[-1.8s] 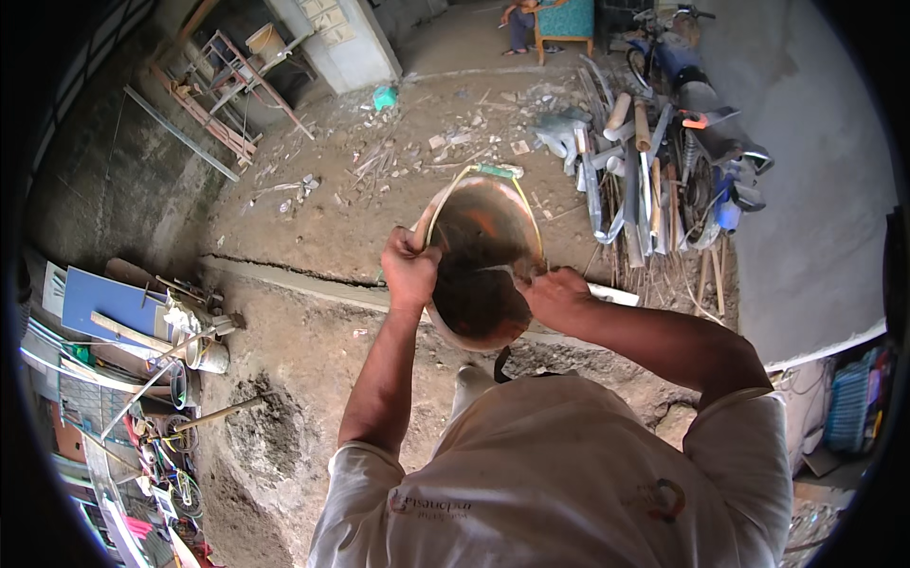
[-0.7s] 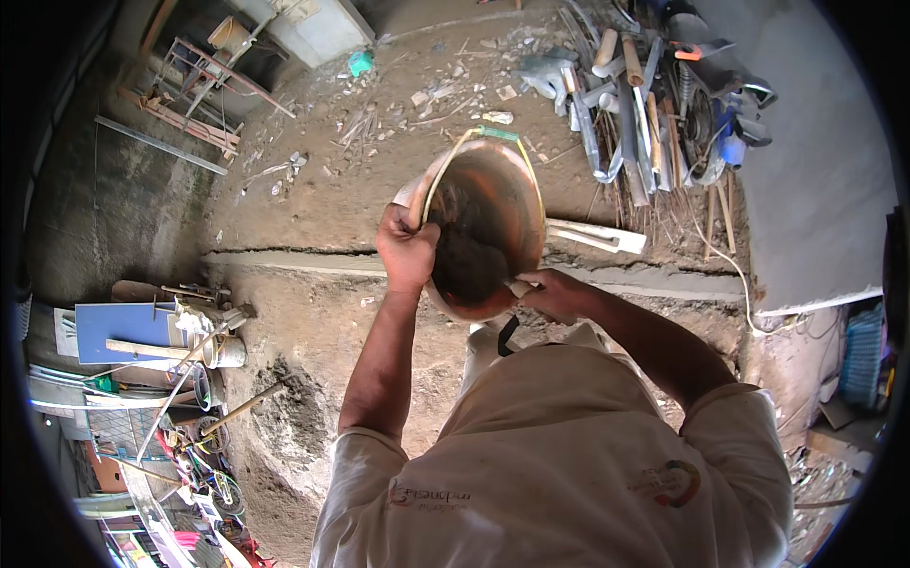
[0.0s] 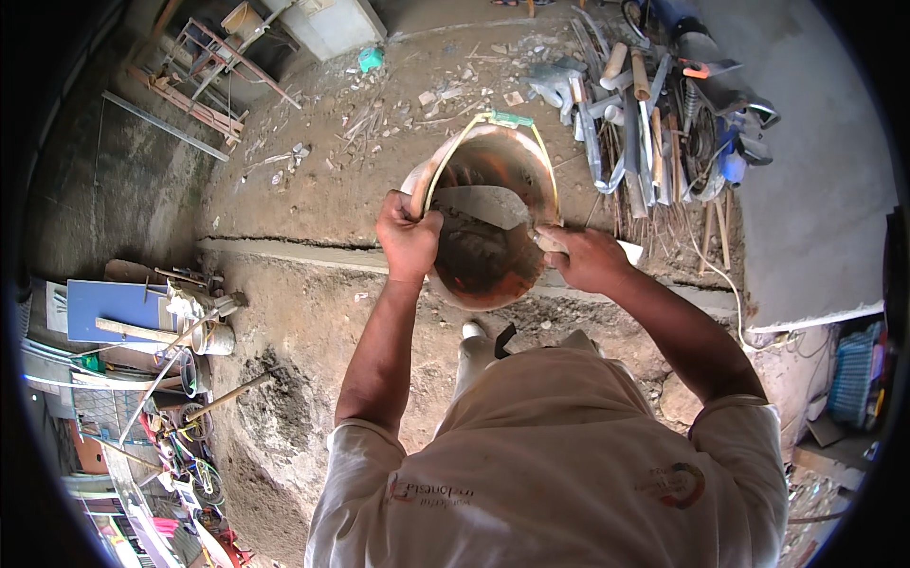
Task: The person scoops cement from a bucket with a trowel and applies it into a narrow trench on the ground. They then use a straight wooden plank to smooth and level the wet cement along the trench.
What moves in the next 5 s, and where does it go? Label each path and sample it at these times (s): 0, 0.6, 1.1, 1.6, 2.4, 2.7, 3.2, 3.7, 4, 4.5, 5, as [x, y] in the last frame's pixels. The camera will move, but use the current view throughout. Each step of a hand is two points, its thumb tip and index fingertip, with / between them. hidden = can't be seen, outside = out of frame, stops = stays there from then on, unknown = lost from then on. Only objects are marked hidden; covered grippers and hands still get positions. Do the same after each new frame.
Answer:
orange cement bucket: [481, 216] [504, 229] [496, 226] [496, 280] [545, 352] [531, 336] [509, 321] stops
pointed metal trowel: [491, 209] [493, 279] [490, 263] [570, 312] [603, 282] [612, 294] [590, 313] [575, 315] [579, 307] [562, 309] [559, 304]
left hand: [431, 212]/[417, 216] [457, 212]/[445, 213] [439, 221]/[428, 223] [475, 289]/[466, 288] [527, 368]/[519, 365] [511, 351]/[504, 350] [490, 331]/[482, 337] stops
right hand: [551, 261]/[544, 232] [536, 307]/[529, 286] [539, 307]/[533, 295] [580, 360]/[585, 348] [621, 301]/[616, 290] [613, 326]/[620, 320] [585, 340]/[593, 341] [573, 344]/[578, 344] [575, 333]/[582, 335] [562, 337]/[569, 337] [558, 333]/[566, 333]

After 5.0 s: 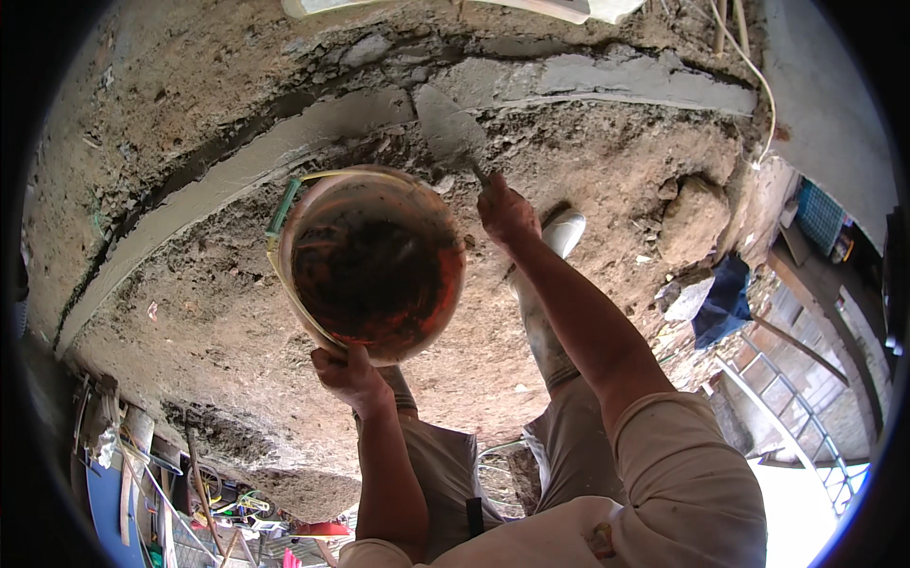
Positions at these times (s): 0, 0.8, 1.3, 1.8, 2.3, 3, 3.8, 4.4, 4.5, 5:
pointed metal trowel: [451, 129] [531, 94] [523, 94] [501, 112] [477, 132] [489, 141] [486, 114] [477, 150] stops
right hand: [477, 200]/[491, 188] [529, 157]/[546, 152] [518, 159]/[532, 154] [512, 190]/[527, 177] [521, 195]/[534, 185] [532, 203]/[545, 193] [533, 177]/[546, 166] [525, 202]/[535, 187] [523, 201]/[534, 187] [519, 198]/[532, 187]

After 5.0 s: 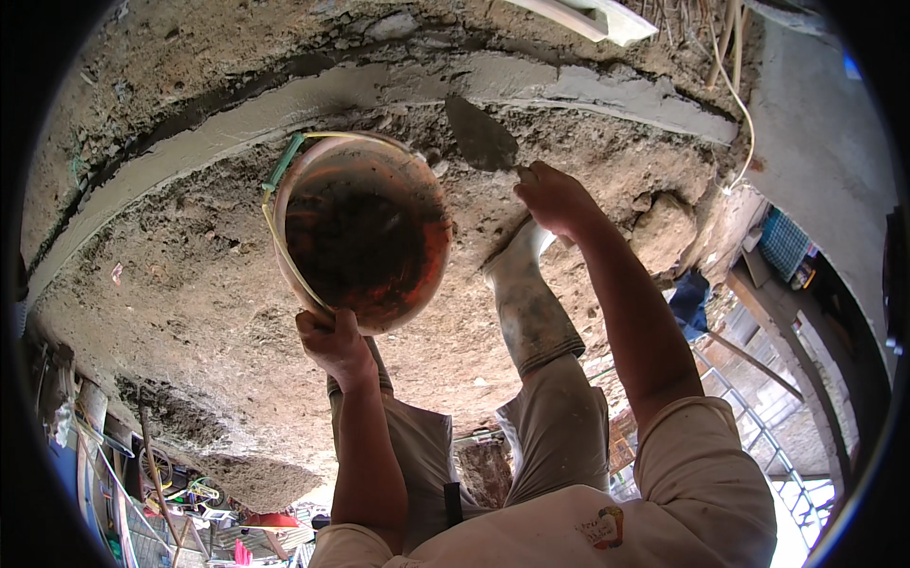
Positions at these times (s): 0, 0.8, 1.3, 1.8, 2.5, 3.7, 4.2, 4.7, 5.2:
orange cement bucket: [363, 233] [362, 234] [362, 233] [362, 232] [346, 238] [320, 242] [314, 246] [350, 232] [419, 221]
pointed metal trowel: [483, 136] [491, 101] [474, 121] [481, 121] [510, 95] [534, 101] [375, 115] [600, 127] [472, 204]
left hand: [340, 309]/[329, 325] [342, 299]/[330, 323] [343, 306]/[330, 322] [343, 305]/[331, 322] [327, 312]/[316, 330] [304, 319]/[294, 334] [301, 326]/[287, 338] [325, 306]/[313, 323] [381, 289]/[370, 298]
right hand: [519, 188]/[529, 180] [525, 173]/[535, 166] [520, 170]/[525, 170] [523, 173]/[526, 176] [497, 155]/[511, 153] [523, 159]/[541, 150] [424, 175]/[426, 159] [580, 197]/[597, 186] [532, 254]/[528, 236]

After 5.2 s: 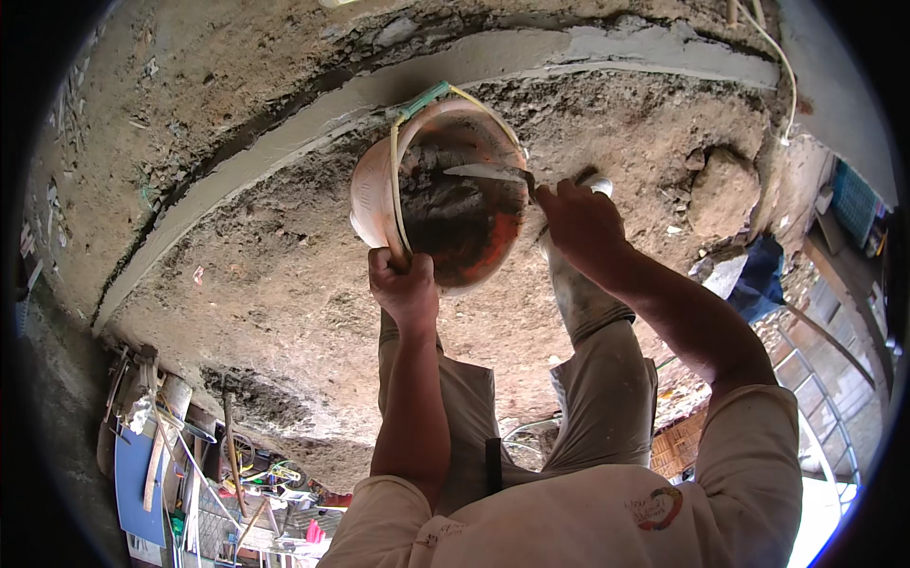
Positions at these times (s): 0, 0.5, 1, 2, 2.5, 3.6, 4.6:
pointed metal trowel: [491, 173] [478, 221] [485, 206] [462, 255] [597, 110] [587, 72] [572, 91]
left hand: [415, 258]/[403, 265] [415, 257]/[404, 263] [411, 251]/[399, 264] [411, 253]/[398, 264] [402, 236]/[393, 262] [422, 252]/[411, 271] [425, 249]/[415, 268]
right hand: [557, 214]/[551, 197] [538, 236]/[522, 223] [556, 232]/[541, 215] [528, 279]/[519, 269] [651, 179]/[648, 156] [631, 116]/[632, 112] [608, 138]/[612, 136]

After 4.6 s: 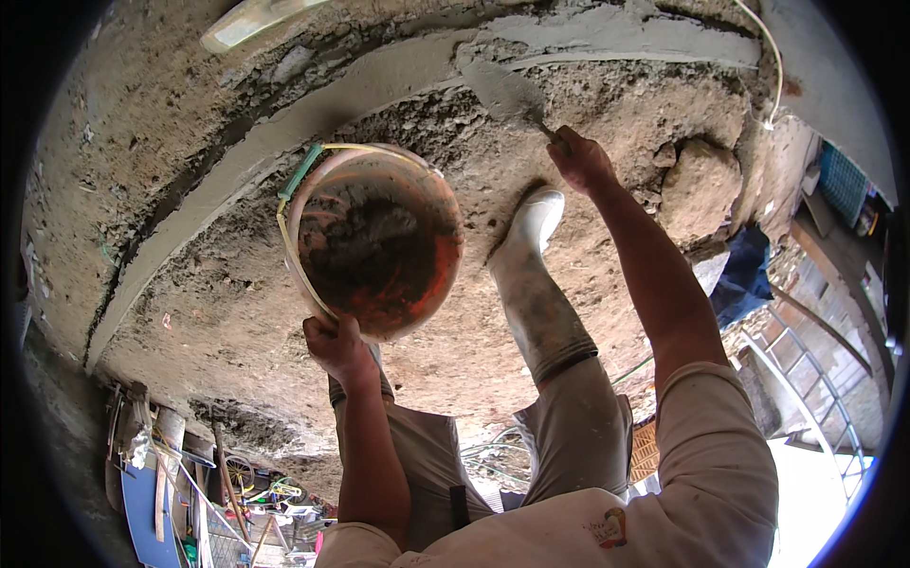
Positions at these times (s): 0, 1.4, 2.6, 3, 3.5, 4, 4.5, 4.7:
orange cement bucket: [374, 243] [370, 244] [363, 253] [358, 267] [219, 557] hidden hidden hidden
pointed metal trowel: [508, 94] [566, 75] [554, 66] [481, 130] [489, 553] hidden outside hidden
left hand: [342, 307]/[336, 328] [339, 306]/[330, 328] [331, 313]/[327, 336] [321, 344]/[311, 351] [189, 548]/[182, 558] unknown
right hand: [553, 146]/[559, 142] [563, 131]/[567, 139] [545, 125]/[548, 129] [512, 208]/[523, 194] [597, 542]/[618, 527] unknown

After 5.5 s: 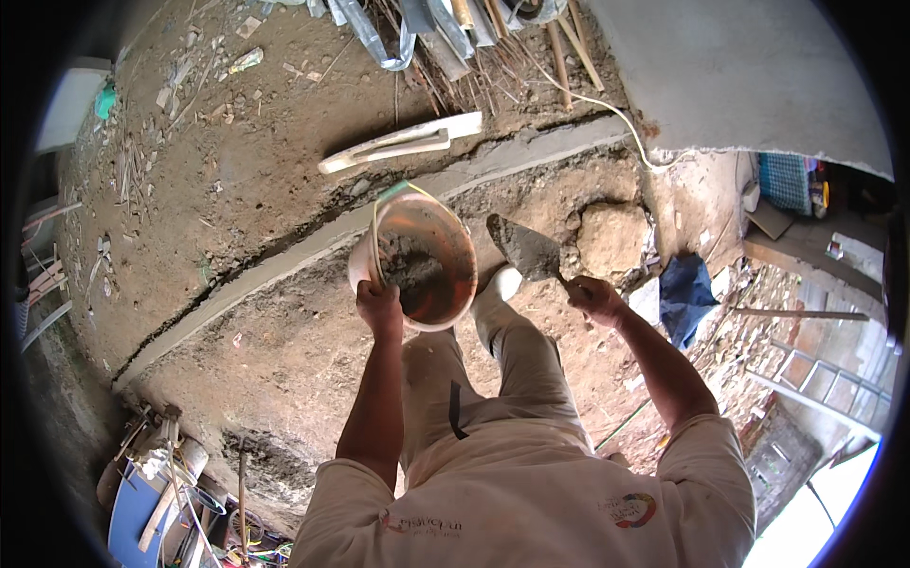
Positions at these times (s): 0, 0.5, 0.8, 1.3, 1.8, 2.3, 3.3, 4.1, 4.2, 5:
orange cement bucket: [415, 261] [458, 267] [468, 266] [466, 269] [465, 270] [463, 271] [463, 270] [462, 272] [462, 271] [428, 268]
pointed metal trowel: [528, 250] [512, 176] [505, 155] [497, 189] [501, 182] [479, 192] [489, 189] [462, 189] [467, 185] [504, 177]
left hand: [392, 287]/[382, 294] [448, 300]/[442, 304] [461, 299]/[455, 305] [455, 304]/[450, 308] [453, 306]/[449, 310] [452, 305]/[447, 310] [451, 305]/[447, 308] [449, 305]/[444, 311] [449, 303]/[444, 310] [421, 300]/[416, 310]
right hand: [570, 305]/[569, 288] [551, 207]/[548, 194] [543, 177]/[539, 164] [519, 218]/[524, 214] [520, 212]/[526, 207] [500, 220]/[505, 214] [507, 212]/[513, 208] [481, 216]/[488, 211] [488, 212]/[495, 207] [506, 209]/[513, 207]

